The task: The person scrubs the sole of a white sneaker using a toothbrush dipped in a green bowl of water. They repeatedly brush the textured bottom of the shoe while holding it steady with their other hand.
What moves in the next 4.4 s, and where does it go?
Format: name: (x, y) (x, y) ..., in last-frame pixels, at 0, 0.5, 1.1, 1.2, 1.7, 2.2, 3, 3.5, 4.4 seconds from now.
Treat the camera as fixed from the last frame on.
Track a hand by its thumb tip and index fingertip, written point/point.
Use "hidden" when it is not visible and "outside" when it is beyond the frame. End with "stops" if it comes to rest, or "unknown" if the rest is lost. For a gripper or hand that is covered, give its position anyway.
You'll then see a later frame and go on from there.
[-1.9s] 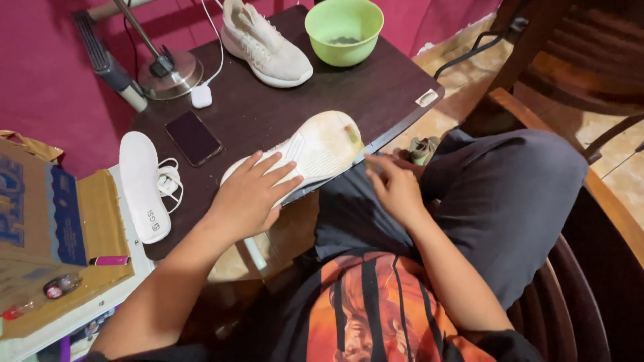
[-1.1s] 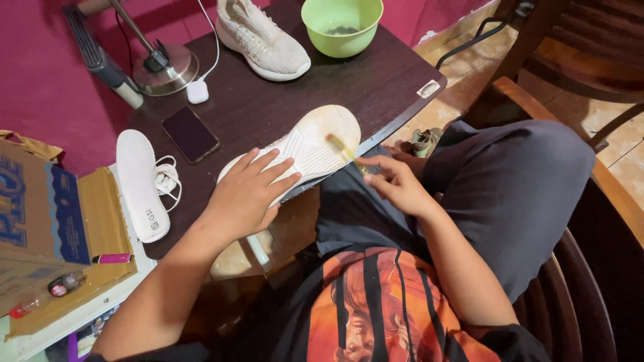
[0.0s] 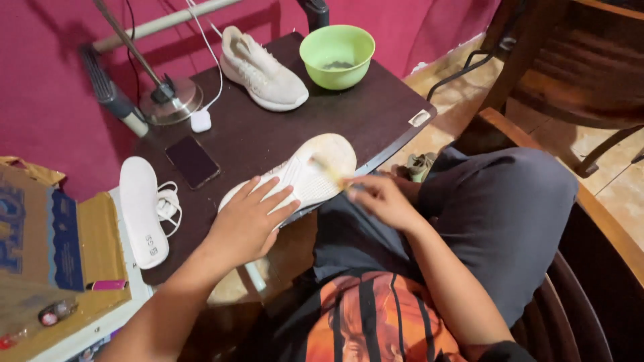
yellow toothbrush: (342, 182) (350, 163) (345, 150) (337, 173) (357, 81) (353, 101) (339, 184) (338, 179) (336, 174)
white sneaker with stained sole: (292, 182) (290, 178) (289, 178) (289, 178) (294, 173) (300, 169) (297, 180) stops
left hand: (276, 228)/(295, 203) (276, 226)/(294, 201) (276, 225)/(293, 201) (276, 225)/(293, 200) (292, 215)/(281, 156) (288, 208)/(286, 169) (280, 223)/(288, 190) (282, 228)/(289, 192) (283, 228)/(289, 194)
right hand: (353, 185)/(352, 180) (354, 177)/(348, 161) (346, 171)/(345, 158) (345, 182)/(341, 167) (370, 103)/(365, 86) (369, 118)/(363, 104) (350, 191)/(345, 181) (346, 193)/(340, 183) (346, 188)/(341, 182)

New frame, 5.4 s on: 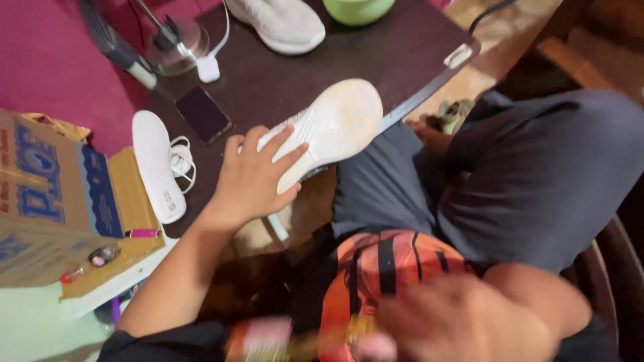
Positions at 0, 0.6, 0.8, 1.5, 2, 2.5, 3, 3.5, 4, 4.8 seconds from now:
yellow toothbrush: (337, 336) (357, 230) (361, 209) (374, 138) (374, 126) (351, 125) (342, 140) (375, 138) (379, 141) (368, 146)
right hand: (388, 276)/(399, 277) (422, 246)/(414, 246) (424, 233)/(413, 231) (385, 145)/(382, 130) (381, 135)/(377, 120) (362, 137)/(359, 131) (355, 141)/(351, 136) (388, 150)/(380, 135) (393, 155)/(383, 139) (385, 173)/(377, 160)

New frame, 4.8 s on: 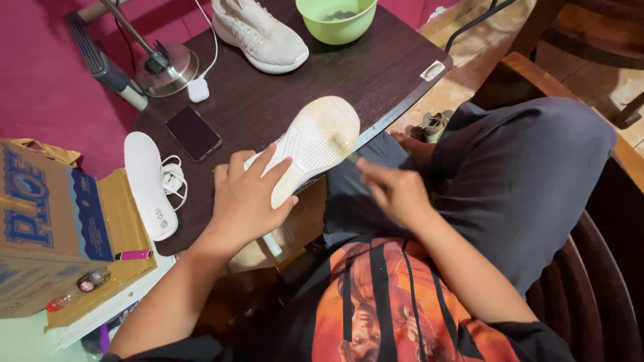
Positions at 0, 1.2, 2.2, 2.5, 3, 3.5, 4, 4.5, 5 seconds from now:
yellow toothbrush: (353, 157) (357, 153) (336, 150) (346, 133) (348, 157) (373, 155) (368, 136) (373, 149) (371, 144)
white sneaker with stained sole: (295, 153) (295, 146) (297, 143) (296, 144) (297, 145) (289, 153) (287, 150) stops
left hand: (290, 201)/(286, 164) (288, 196)/(288, 163) (287, 196)/(290, 163) (288, 196)/(289, 163) (285, 196)/(288, 162) (264, 201)/(275, 163) (266, 199)/(280, 164) (267, 194)/(280, 161) (267, 190)/(278, 158)
right hand: (371, 183)/(362, 170) (366, 184)/(358, 169) (348, 169)/(341, 158) (353, 157)/(349, 147) (356, 177)/(351, 161) (382, 170)/(374, 154) (371, 153)/(365, 141) (379, 163)/(372, 152) (379, 157)/(369, 144)

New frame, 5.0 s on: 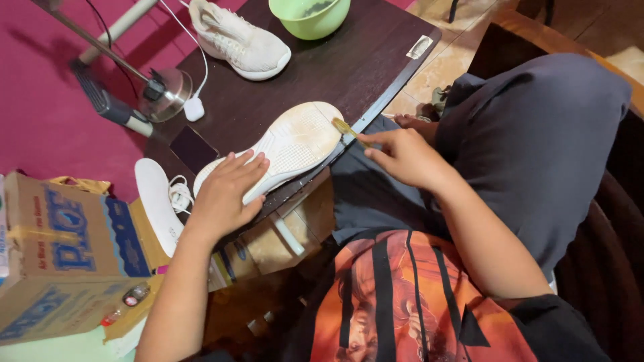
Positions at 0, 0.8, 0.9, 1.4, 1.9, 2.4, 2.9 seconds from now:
yellow toothbrush: (358, 138) (356, 130) (341, 140) (340, 134) (384, 90) (409, 35) (353, 129)
right hand: (368, 149)/(357, 138) (367, 150)/(356, 136) (360, 149)/(349, 139) (355, 147)/(344, 132) (365, 114)/(369, 117) (358, 67)/(361, 78) (365, 147)/(358, 128)

